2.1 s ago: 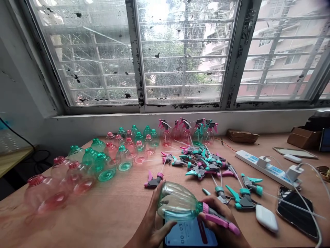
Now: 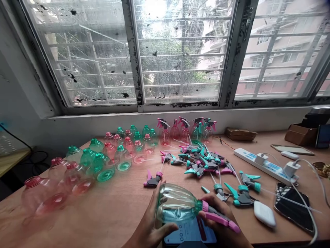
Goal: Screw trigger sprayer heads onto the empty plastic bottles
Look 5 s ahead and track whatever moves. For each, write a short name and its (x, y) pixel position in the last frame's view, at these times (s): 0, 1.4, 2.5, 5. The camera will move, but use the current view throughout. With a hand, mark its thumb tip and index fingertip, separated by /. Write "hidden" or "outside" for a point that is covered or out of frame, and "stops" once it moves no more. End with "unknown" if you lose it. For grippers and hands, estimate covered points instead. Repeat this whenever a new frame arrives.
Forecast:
pink and grey trigger sprayer: (219, 215) (219, 214) (217, 213) (210, 210)
left hand: (173, 225)/(158, 181) (173, 236)/(157, 185) (172, 224)/(160, 184) (167, 217)/(162, 186)
right hand: (201, 214)/(201, 206) (200, 213)/(200, 208) (200, 210)/(199, 201) (197, 201)/(197, 199)

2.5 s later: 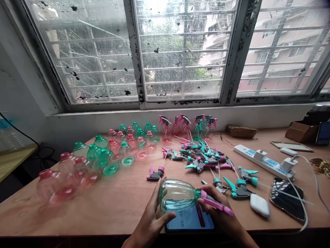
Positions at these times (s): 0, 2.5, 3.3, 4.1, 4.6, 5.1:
green plastic bottle: (178, 196) (176, 192) (178, 188) (176, 191) (177, 194) (178, 191)
pink and grey trigger sprayer: (215, 203) (208, 200) (211, 194) (207, 197) (209, 195) (211, 192)
left hand: (174, 211)/(162, 177) (169, 205)/(164, 179) (173, 203)/(163, 175) (174, 204)/(164, 174) (175, 207)/(165, 175) (174, 204)/(167, 175)
right hand: (199, 200)/(198, 192) (197, 192)/(196, 191) (197, 190)/(197, 189) (196, 195)/(196, 192) (199, 193)/(196, 190) (200, 190)/(196, 189)

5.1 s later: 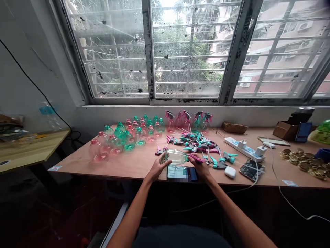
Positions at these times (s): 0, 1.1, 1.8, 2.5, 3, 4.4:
right hand: (189, 157)/(187, 159) (189, 161)/(189, 161) (188, 160)/(190, 158) (189, 160)/(191, 161) (189, 161)/(190, 164) (186, 163)/(187, 161)

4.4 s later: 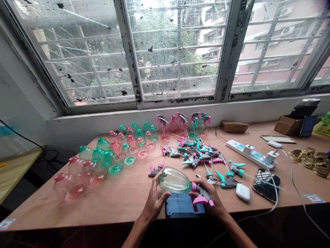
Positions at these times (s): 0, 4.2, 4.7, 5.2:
green plastic bottle: (174, 181) (173, 132) stops
pink and grey trigger sprayer: (203, 194) (173, 120) stops
green plastic bottle: (128, 156) (133, 166) (133, 178) (132, 177)
left hand: (169, 190)/(163, 171) (138, 160)/(136, 153) (140, 176)/(127, 165) (138, 177)/(127, 166)

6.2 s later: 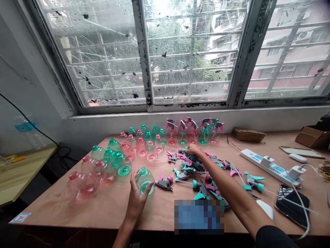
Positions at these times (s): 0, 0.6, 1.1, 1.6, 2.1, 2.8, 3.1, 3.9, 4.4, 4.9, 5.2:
green plastic bottle: (145, 182) (160, 190) (174, 195) (181, 185) (186, 187) (188, 186) (188, 187) (188, 186) (189, 186) stops
teal and grey trigger sprayer: (187, 152) (232, 157) (225, 188) (221, 183) (218, 194) (220, 199) (220, 199) (221, 197) (223, 199) stops
left hand: (149, 182)/(137, 170) (164, 198)/(155, 181) (179, 209)/(166, 181) (185, 197)/(171, 173) (185, 199)/(174, 174) (180, 195)/(178, 179) (181, 198)/(178, 183) (181, 197)/(177, 179) (180, 197)/(178, 180) (180, 197)/(178, 182) (181, 199)/(179, 185)
right hand: (183, 147)/(184, 145) (220, 157)/(234, 151) (222, 188)/(232, 182) (217, 188)/(218, 182) (207, 198)/(205, 188) (206, 200)/(205, 196) (206, 201)/(204, 195) (206, 199)/(206, 196) (207, 198)/(207, 197) (208, 198)/(210, 199) (208, 196)/(209, 196)

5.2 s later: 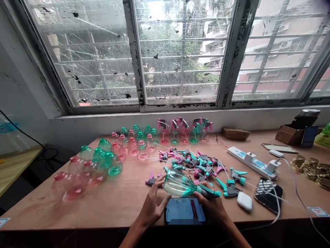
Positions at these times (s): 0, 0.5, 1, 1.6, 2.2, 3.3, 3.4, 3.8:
left hand: (168, 195)/(167, 182) (172, 200)/(166, 175) (174, 203)/(164, 174) (175, 204)/(164, 175) (175, 205)/(165, 176) (174, 203)/(163, 174) (175, 205)/(162, 174) (172, 202)/(163, 174)

